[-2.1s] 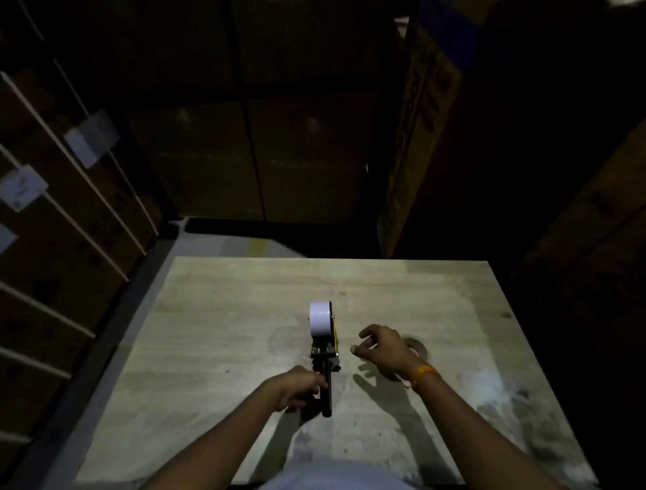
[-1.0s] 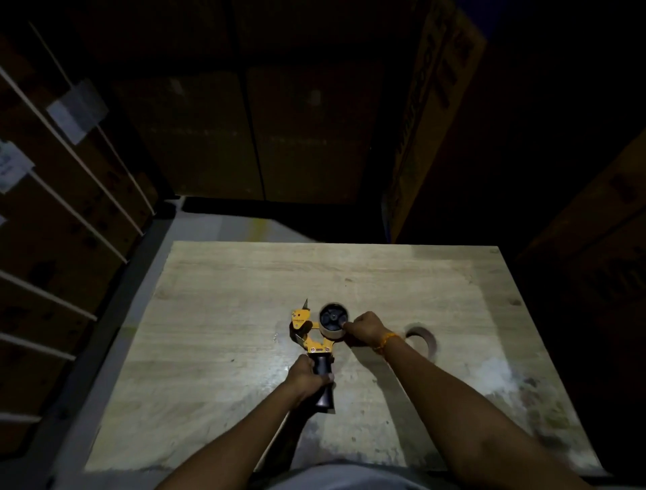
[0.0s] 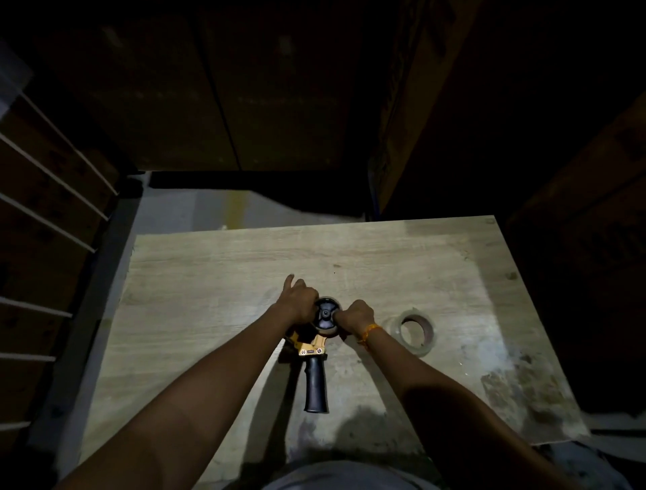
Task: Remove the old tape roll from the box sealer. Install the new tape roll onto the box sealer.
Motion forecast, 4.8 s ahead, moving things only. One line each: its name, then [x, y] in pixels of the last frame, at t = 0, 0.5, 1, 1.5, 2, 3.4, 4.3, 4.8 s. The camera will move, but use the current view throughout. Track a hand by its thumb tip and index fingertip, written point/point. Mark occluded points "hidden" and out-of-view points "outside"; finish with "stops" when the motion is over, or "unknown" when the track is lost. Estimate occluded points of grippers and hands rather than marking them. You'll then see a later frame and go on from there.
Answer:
yellow and black tape dispenser: [312, 346] [311, 345] [307, 346] [308, 359] [315, 367] [320, 349] [324, 342] [318, 340]
empty white tape core: [326, 316] [324, 315] [311, 307] [302, 317] [310, 318] [303, 315] [391, 292] [391, 293]
left hand: [316, 305]/[308, 306] [316, 306]/[308, 298] [294, 298]/[306, 287] [297, 331]/[305, 304] [323, 346]/[319, 308] [330, 329]/[293, 312] [344, 325]/[333, 324] [329, 371]/[311, 389]
right hand: [336, 317]/[344, 326] [334, 314]/[344, 318] [330, 338]/[331, 286] [315, 340]/[312, 304] [323, 349]/[319, 311] [330, 331]/[345, 302] [391, 307]/[413, 271] [398, 348]/[432, 321]

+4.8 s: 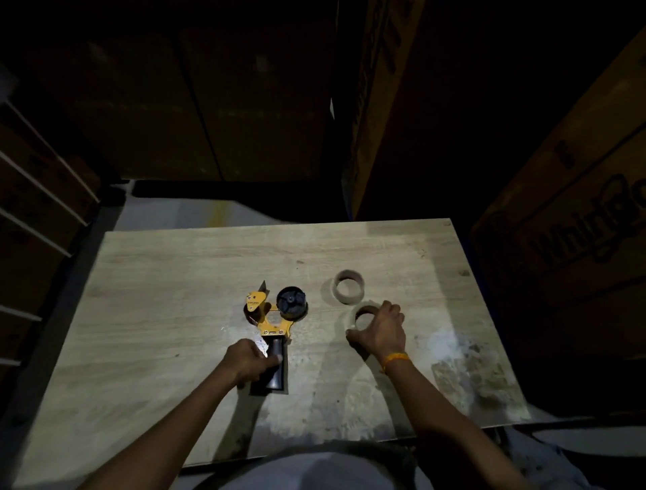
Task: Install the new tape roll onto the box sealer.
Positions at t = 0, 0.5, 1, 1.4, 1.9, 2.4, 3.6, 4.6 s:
yellow and black tape dispenser: [274, 327] [275, 328] [272, 331] [272, 330] [268, 330] [262, 332] [261, 331] [284, 307]
full clear tape roll: [365, 320] [313, 305] [281, 302] [281, 304] [276, 305] [279, 302] [272, 302] [289, 279]
left hand: [281, 355]/[264, 374] [290, 370]/[272, 369] [286, 376]/[272, 375] [285, 374]/[272, 373] [285, 373]/[270, 376] [284, 380]/[268, 383] [275, 383]/[265, 388] [269, 296]/[266, 294]
right hand: [347, 334]/[382, 310] [303, 322]/[325, 286] [278, 323]/[296, 293] [298, 312]/[290, 287] [264, 330]/[261, 309] [263, 335]/[258, 319] [261, 353]/[284, 315] [276, 350]/[280, 348]

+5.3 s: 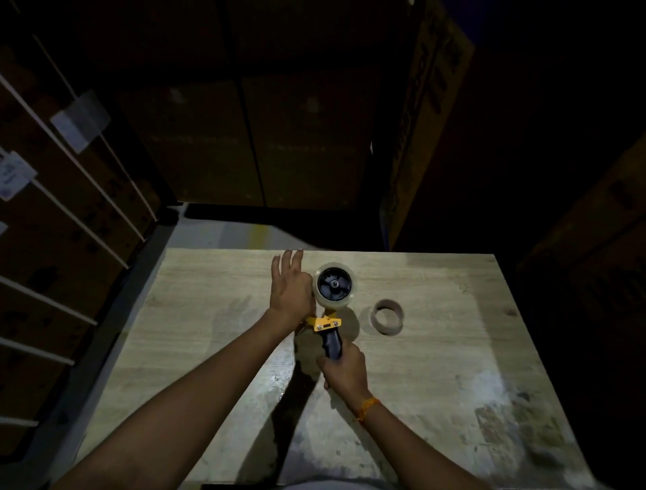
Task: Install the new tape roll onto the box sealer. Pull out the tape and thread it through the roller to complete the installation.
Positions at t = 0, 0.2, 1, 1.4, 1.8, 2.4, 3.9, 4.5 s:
yellow and black tape dispenser: [326, 323] [327, 323] [334, 321] [354, 314] [365, 313] [349, 312] [348, 308] [342, 320]
full clear tape roll: [334, 285] [335, 285] [341, 290] [369, 296] [378, 279] [359, 270] [352, 269] [342, 295]
left hand: [312, 293]/[306, 290] [312, 294]/[308, 291] [318, 317]/[309, 318] [305, 312]/[299, 315] [327, 310]/[328, 311] [355, 308]/[346, 299] [300, 306]/[312, 307] [301, 295]/[314, 295]
right hand: [324, 361]/[327, 358] [321, 361]/[327, 358] [326, 363]/[330, 359] [341, 361]/[344, 355] [353, 355]/[357, 350] [347, 347]/[347, 332] [347, 346]/[349, 338] [342, 371]/[349, 364]

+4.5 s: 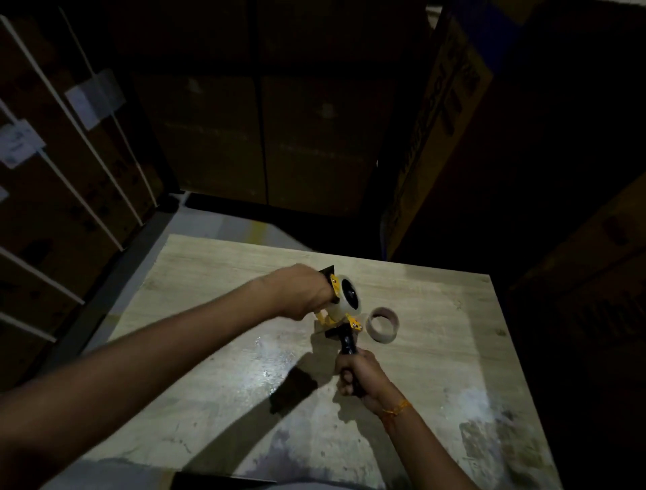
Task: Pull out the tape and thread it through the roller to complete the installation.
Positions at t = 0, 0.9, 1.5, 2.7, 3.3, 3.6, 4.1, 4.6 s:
yellow and black tape dispenser: [341, 322] [312, 335] [314, 336] [330, 309] [333, 308] [335, 309] [329, 313] [315, 324]
full clear tape roll: [344, 297] [308, 323] [308, 323] hidden hidden hidden [344, 294] [330, 307]
left hand: [306, 292]/[318, 294] [299, 264]/[303, 263] [296, 272]/[295, 269] [317, 243]/[321, 251] [326, 243]/[326, 251] [328, 240]/[329, 253] [284, 286]/[289, 292] [285, 370]/[285, 373]
right hand: [337, 372]/[345, 366] [311, 403]/[325, 388] [307, 403]/[325, 389] [322, 324]/[321, 341] [328, 315]/[323, 351] [326, 314]/[323, 350] [318, 353]/[323, 344] [316, 361]/[317, 358]

